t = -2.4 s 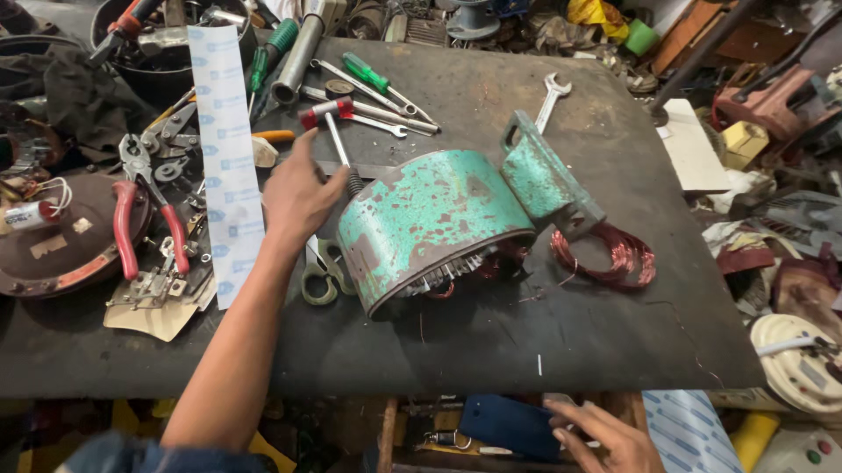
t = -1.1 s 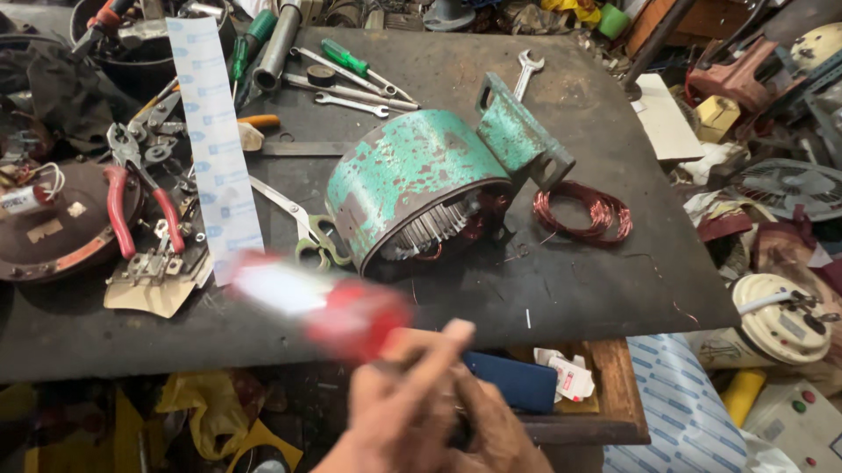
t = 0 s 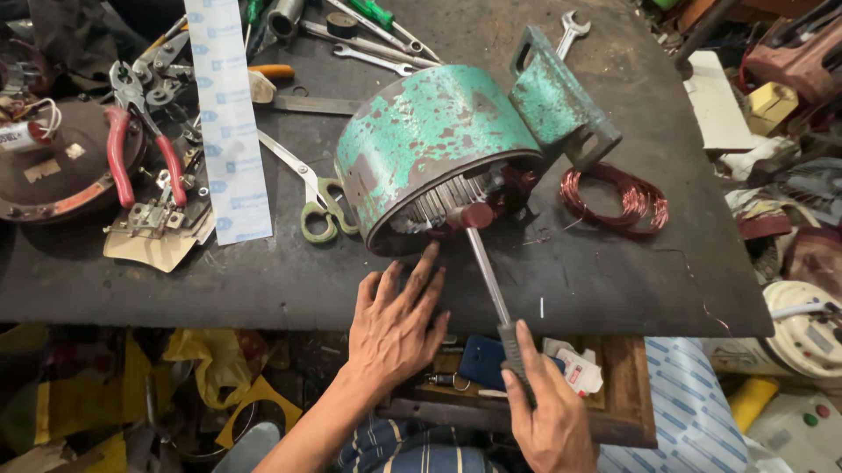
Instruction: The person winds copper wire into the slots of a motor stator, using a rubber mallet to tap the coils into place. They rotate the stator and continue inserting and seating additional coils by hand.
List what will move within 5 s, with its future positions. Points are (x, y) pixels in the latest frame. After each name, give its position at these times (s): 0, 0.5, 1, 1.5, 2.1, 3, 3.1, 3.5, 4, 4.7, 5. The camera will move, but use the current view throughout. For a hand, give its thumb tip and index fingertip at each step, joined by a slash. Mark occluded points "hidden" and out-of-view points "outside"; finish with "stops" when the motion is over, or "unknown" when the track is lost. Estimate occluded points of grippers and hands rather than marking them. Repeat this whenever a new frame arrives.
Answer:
red-headed mallet: (495, 292) (519, 302) (508, 292) (485, 307) (515, 312) (517, 307) (530, 310) (517, 306) (515, 294) (507, 311) (544, 314)
left hand: (442, 316)/(438, 270) (443, 317)/(441, 270) (440, 313)/(437, 270) (440, 315)/(438, 280) (439, 312)/(435, 278) (434, 288)/(362, 248) (432, 275)/(338, 233) (431, 254)/(337, 202) (425, 251)/(336, 200) stops
right hand: (509, 378)/(522, 326) (523, 386)/(543, 339) (520, 382)/(533, 330) (504, 386)/(515, 337) (521, 386)/(539, 339) (533, 385)/(544, 340) (534, 383)/(553, 338) (528, 376)/(544, 330) (531, 376)/(543, 329) (520, 379)/(534, 334) (564, 392)/(574, 347)

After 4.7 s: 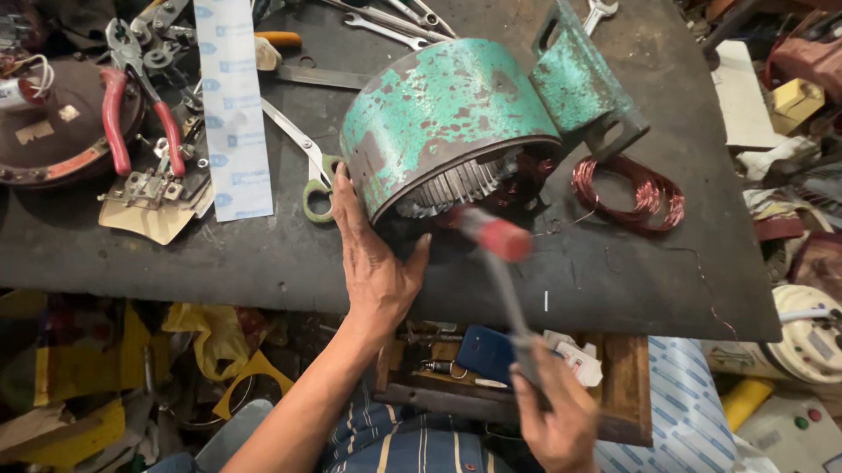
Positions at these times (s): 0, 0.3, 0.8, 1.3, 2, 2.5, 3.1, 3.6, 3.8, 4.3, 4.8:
red-headed mallet: (510, 302) (547, 307) (621, 289) stops
green motor stator housing: (451, 129) (451, 129) (452, 129) (453, 137) (462, 137) (466, 145) (458, 141) (462, 140) (464, 143) (458, 145) (447, 147)
left hand: (423, 238)/(339, 182) (424, 236)/(339, 180) (337, 108)/(377, 102) (403, 128)/(421, 132) (413, 139)/(430, 142) (411, 147)/(427, 150) (403, 139)/(420, 142) (404, 137)/(421, 140) (407, 137)/(424, 140) (404, 134)/(421, 137) (395, 128)/(412, 130)
right hand: (518, 371)/(536, 327) (562, 386)/(575, 342) (648, 346)/(658, 305) (449, 250)/(444, 196) (459, 229)/(445, 195) (470, 232)/(449, 201) (447, 239)/(441, 194) (462, 232)/(448, 195) (461, 224)/(448, 195) (472, 269)/(475, 230) (440, 269)/(465, 220)

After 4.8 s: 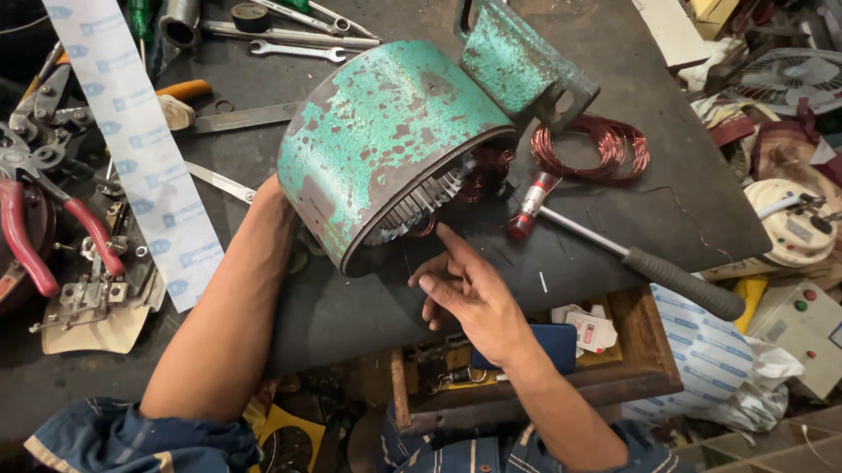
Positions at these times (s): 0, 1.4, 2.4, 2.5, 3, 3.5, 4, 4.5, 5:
red-headed mallet: (618, 250) (618, 250) (618, 250) (618, 250) (618, 250) (618, 250) (618, 250) (614, 245) (577, 293)
left hand: (340, 144)/(358, 140) (349, 155)/(365, 153) stops
right hand: (429, 282)/(439, 222) (443, 227)/(445, 228) (413, 246)/(424, 235) (416, 244)/(425, 231) (413, 245)/(428, 237) (460, 246)/(459, 224) (427, 273)/(444, 223) (565, 242)/(568, 207) (589, 314)/(585, 269)

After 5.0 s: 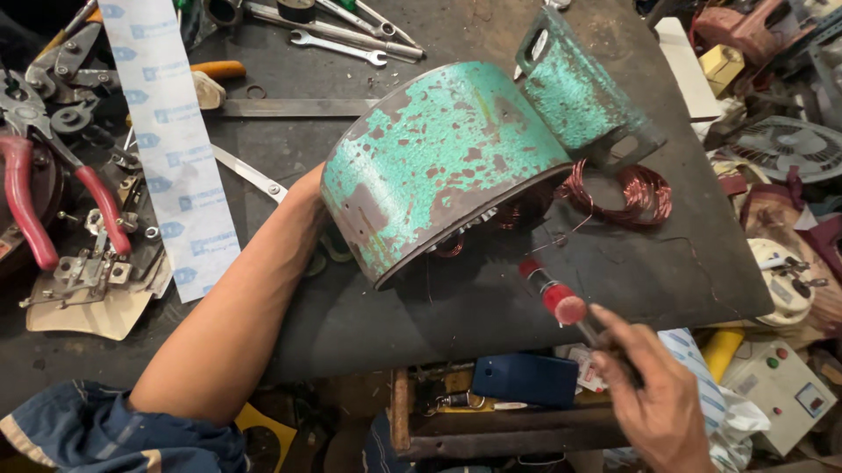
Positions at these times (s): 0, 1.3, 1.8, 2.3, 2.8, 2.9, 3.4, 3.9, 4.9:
red-headed mallet: (589, 331) (526, 297) (509, 298) (529, 279) (565, 306) (598, 319) (634, 281) stops
green motor stator housing: hidden (451, 164) (451, 163) (450, 162) (446, 166) (444, 165) (435, 166) (436, 165) (425, 160)
right hand: (596, 353)/(598, 308) (549, 331)/(535, 281) (526, 327)/(510, 284) (544, 309)/(534, 269) (574, 328)/(561, 285) (588, 329)/(576, 291) (491, 277)/(493, 250) (458, 260)/(452, 246) (460, 255)/(467, 241)

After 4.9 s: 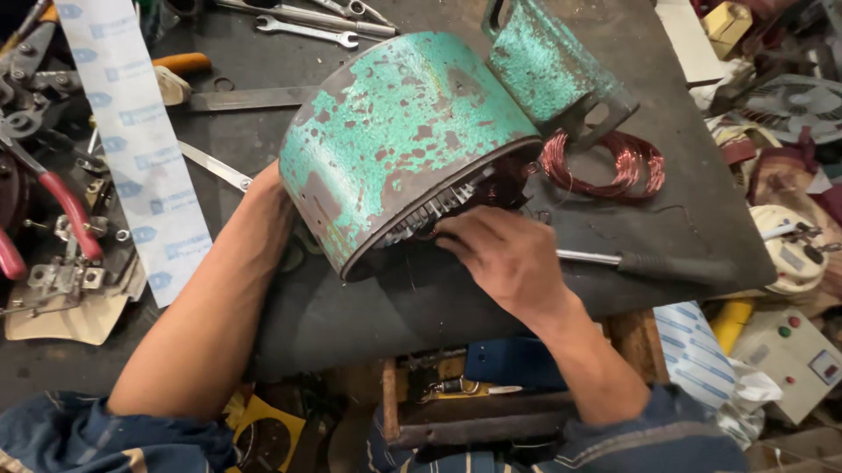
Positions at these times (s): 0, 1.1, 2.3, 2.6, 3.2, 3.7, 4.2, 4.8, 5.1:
red-headed mallet: (608, 260) (608, 260) (608, 260) (608, 260) (656, 282) (695, 257) (601, 93) (568, 20) (568, 20)
green motor stator housing: (412, 145) (402, 150) (441, 143) (442, 142) (430, 142) (444, 141) (450, 139) (452, 144) (441, 142)
left hand: (344, 138)/(365, 138) (339, 138)/(361, 139) (366, 91)/(395, 51) (364, 93)/(401, 57) (357, 101)/(398, 65) (369, 106)/(410, 67) (375, 100)/(409, 64) (363, 96)/(409, 59) (359, 96)/(398, 50)
right hand: (443, 240)/(448, 226) (500, 267)/(512, 230) (565, 54)/(580, 12) (521, 254)/(539, 215) (528, 288)/(573, 209) (613, 320)/(660, 255) (600, 156)/(587, 145) (522, 216)/(563, 141) (460, 226)/(495, 166)

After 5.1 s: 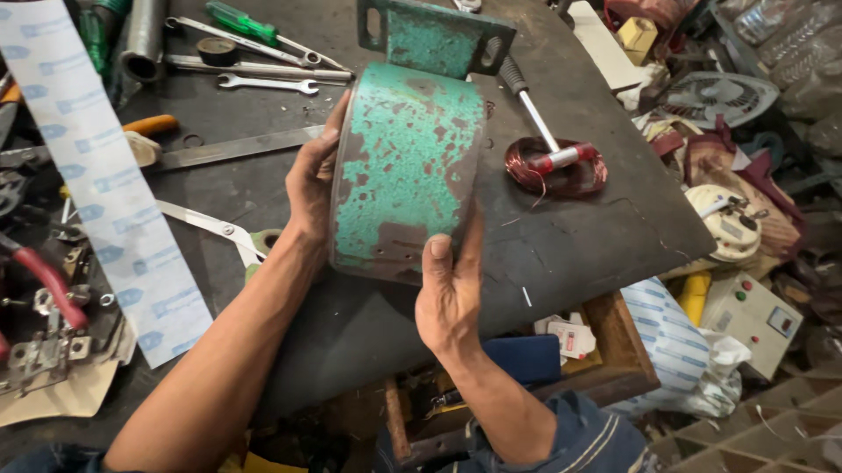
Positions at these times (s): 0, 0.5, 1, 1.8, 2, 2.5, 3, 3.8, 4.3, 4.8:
green motor stator housing: (408, 168) (443, 170) (477, 154) (467, 151) (472, 150) (469, 150) (470, 145) (471, 143) (466, 139) (459, 131)
left hand: (327, 137)/(356, 91) (331, 172)/(309, 125) (454, 274)/(415, 187) (451, 234)/(454, 156) (451, 237)/(457, 162) (456, 247)/(467, 171) (446, 246)/(452, 175) (452, 237)/(463, 169) (443, 231)/(465, 167) (431, 230)/(463, 167)
right hand: (438, 241)/(460, 184) (541, 216)/(514, 176) (610, 134)/(532, 97) (574, 231)/(592, 152) (536, 234)/(588, 151) (514, 218)/(577, 122) (485, 257)/(481, 214) (482, 242)/(482, 212) (460, 236)/(473, 185) (456, 222)/(461, 172)

